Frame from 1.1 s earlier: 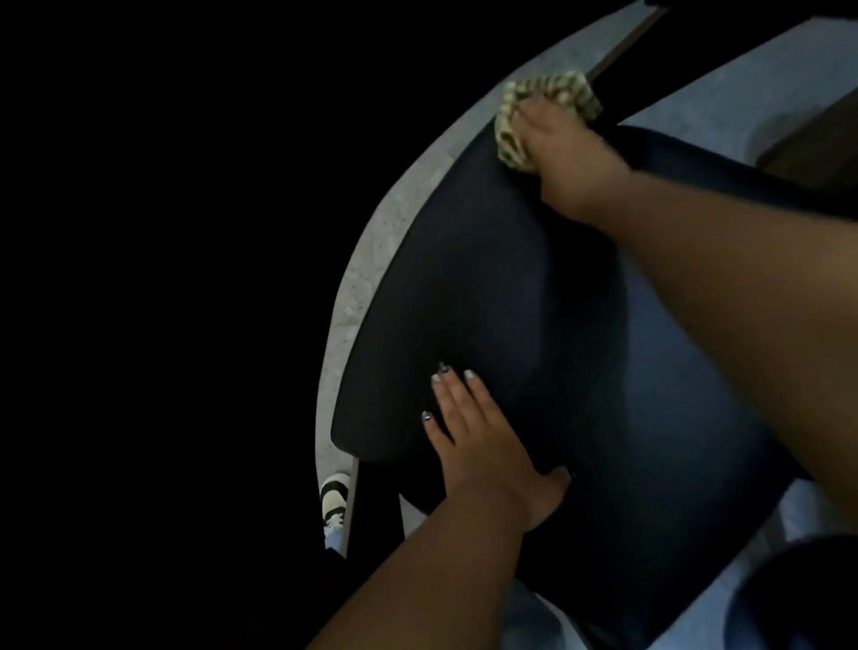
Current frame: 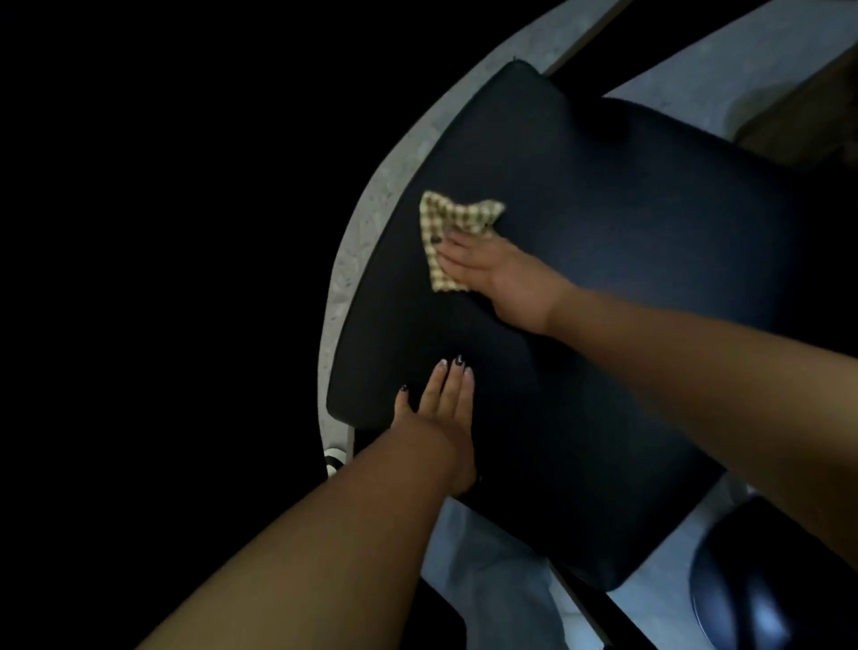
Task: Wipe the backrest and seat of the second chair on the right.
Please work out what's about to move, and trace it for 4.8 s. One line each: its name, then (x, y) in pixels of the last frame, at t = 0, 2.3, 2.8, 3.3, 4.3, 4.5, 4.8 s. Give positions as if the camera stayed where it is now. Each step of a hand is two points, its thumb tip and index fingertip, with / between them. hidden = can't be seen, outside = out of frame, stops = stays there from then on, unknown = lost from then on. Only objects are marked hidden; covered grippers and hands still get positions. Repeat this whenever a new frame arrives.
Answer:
checkered cleaning cloth: (452, 233) (579, 335) (478, 186) (337, 381) (697, 231) (670, 185) (510, 206)
right hand: (474, 284)/(450, 269) (576, 391)/(559, 324) (472, 238)/(465, 177) (370, 424)/(349, 408) (660, 303)/(658, 257) (611, 246)/(638, 197) (505, 260)/(493, 216)

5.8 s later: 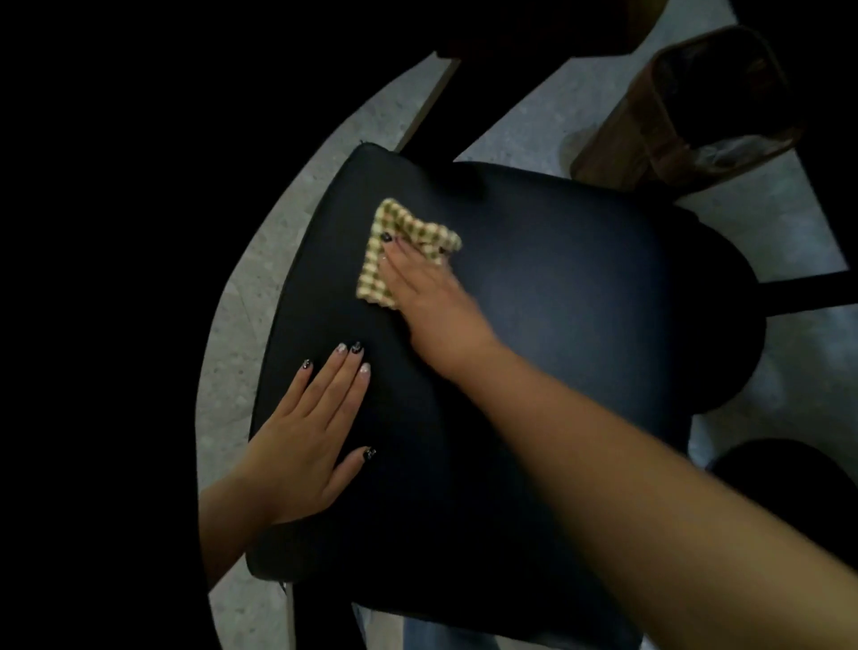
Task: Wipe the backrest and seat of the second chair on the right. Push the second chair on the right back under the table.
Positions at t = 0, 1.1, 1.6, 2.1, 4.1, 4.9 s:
checkered cleaning cloth: (399, 245) (477, 424) outside hidden hidden outside
left hand: (366, 441)/(360, 366) (286, 479)/(284, 407) outside unknown
right hand: (407, 286)/(385, 239) (460, 478)/(466, 399) outside unknown

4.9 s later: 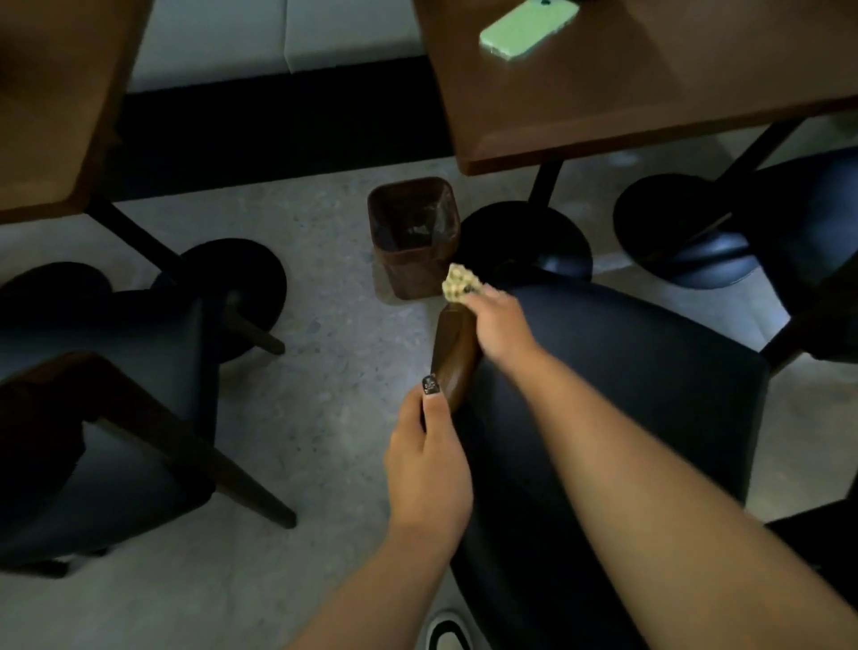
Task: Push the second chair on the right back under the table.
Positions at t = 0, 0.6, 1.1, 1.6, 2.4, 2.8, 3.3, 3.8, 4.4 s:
checkered cleaning cloth: (461, 283) (509, 298) (423, 395) (434, 336) (440, 546) outside hidden hidden hidden
left hand: (425, 385)/(458, 401) (429, 387)/(450, 384) (362, 422)/(368, 407) (355, 439)/(372, 424) (405, 499)/(417, 468) outside unknown
right hand: (460, 295)/(451, 297) (493, 317)/(484, 310) (426, 388)/(449, 395) (428, 362)/(438, 370) outside/(446, 623) outside unknown

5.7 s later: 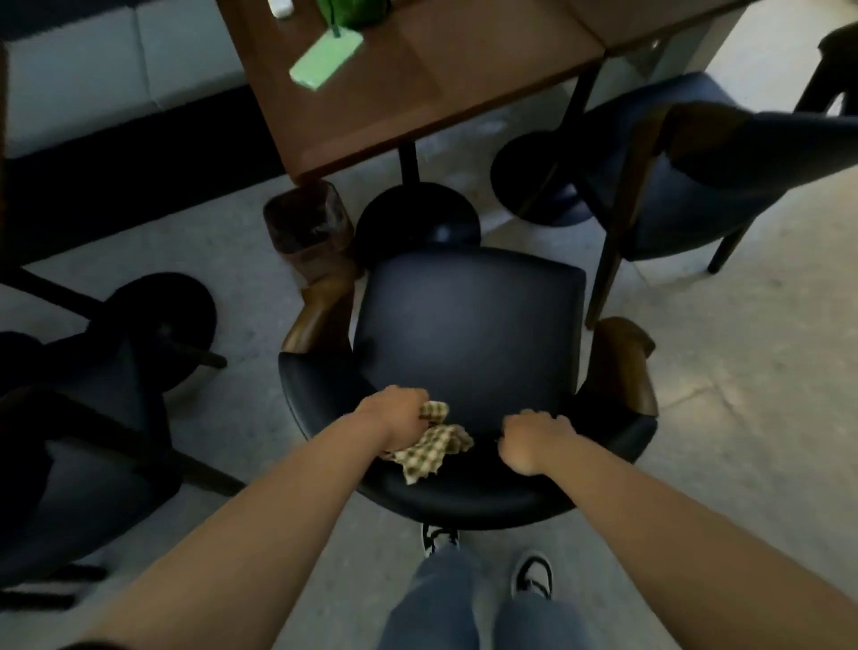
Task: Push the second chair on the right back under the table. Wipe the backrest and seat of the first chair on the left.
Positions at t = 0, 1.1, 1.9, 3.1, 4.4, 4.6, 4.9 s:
checkered cleaning cloth: (429, 444) (458, 404) (519, 308) (492, 267) (432, 275) (436, 269) (473, 174)
black padded chair with wooden arms: (466, 382) (480, 364) (510, 285) (512, 238) (509, 242) (514, 239) (535, 221)
left hand: (426, 415)/(419, 412) (442, 386)/(428, 391) (499, 299)/(488, 312) (468, 240)/(455, 246) (404, 272)/(393, 282) (409, 258)/(394, 273) (451, 179)/(464, 163)
right hand: (498, 439)/(508, 428) (481, 395)/(513, 405) (542, 297)/(559, 294) (594, 183)/(601, 149) (613, 212)/(638, 194) (617, 206)/(649, 195) (624, 165)/(641, 126)

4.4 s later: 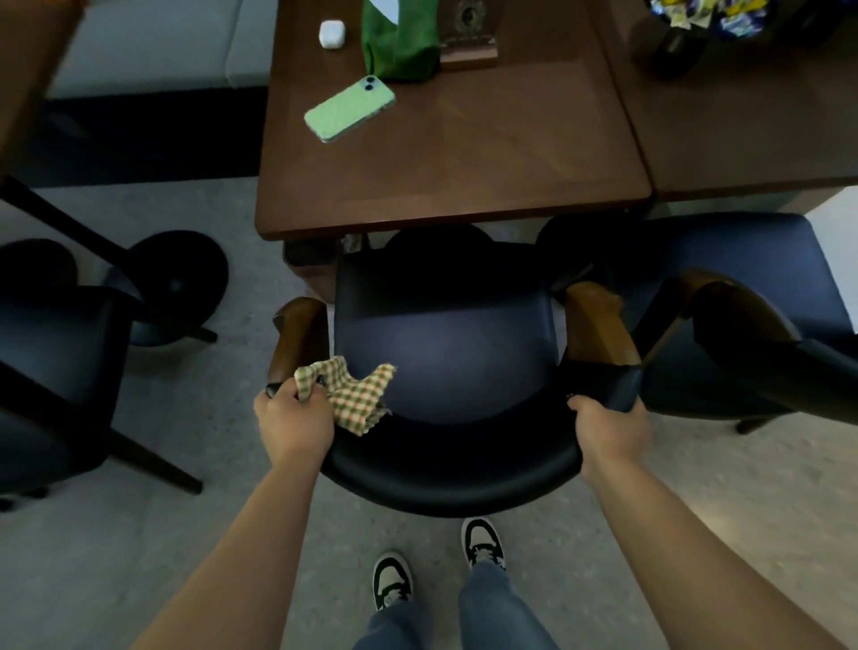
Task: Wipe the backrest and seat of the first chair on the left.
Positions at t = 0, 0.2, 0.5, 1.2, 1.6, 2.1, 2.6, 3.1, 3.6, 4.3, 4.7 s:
checkered cleaning cloth: (349, 393) (347, 394) (325, 378) hidden hidden outside outside outside outside outside outside
black padded chair with wooden arms: (449, 382) (451, 380) (458, 377) (341, 353) stops
right hand: (571, 398)/(614, 383) (575, 395)/(626, 389) (566, 382)/(613, 336) unknown

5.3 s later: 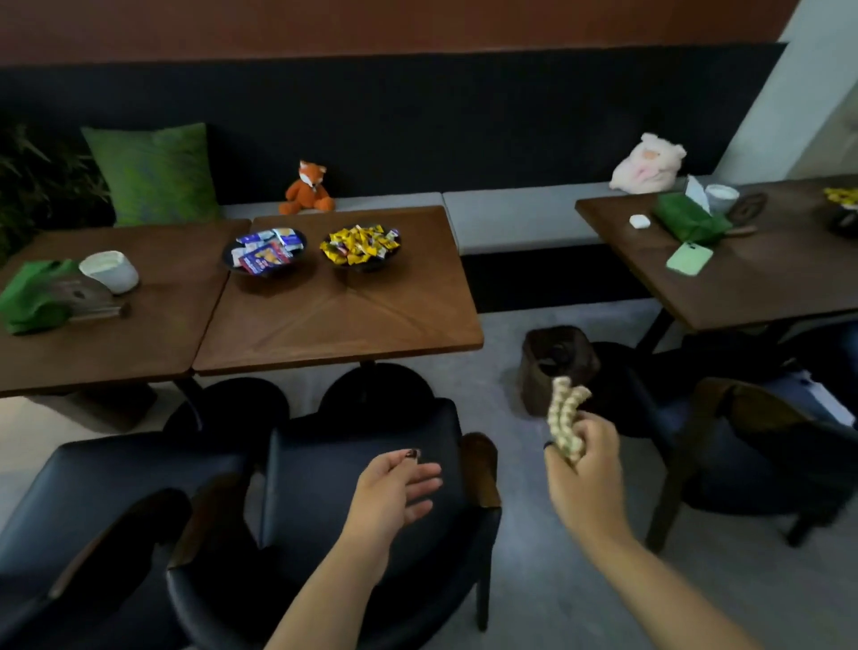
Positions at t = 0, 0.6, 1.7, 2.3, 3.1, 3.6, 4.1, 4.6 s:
checkered cleaning cloth: (566, 417) (465, 500) (475, 453) (482, 432) (488, 496) (532, 471) (494, 470) (493, 464)
left hand: (413, 460)/(418, 455) (421, 477)/(444, 483) (407, 495)/(421, 495) (470, 476)/(473, 466) (480, 442)/(486, 455) (490, 430)/(486, 457) (485, 436)/(474, 452) (487, 436)/(485, 459)
right hand: (549, 445)/(557, 444) (461, 496)/(455, 471) (451, 504)/(457, 503) (485, 435)/(477, 442) (483, 481)/(471, 484) (539, 471)/(531, 457) (497, 465)/(482, 466) (497, 464)/(484, 461)

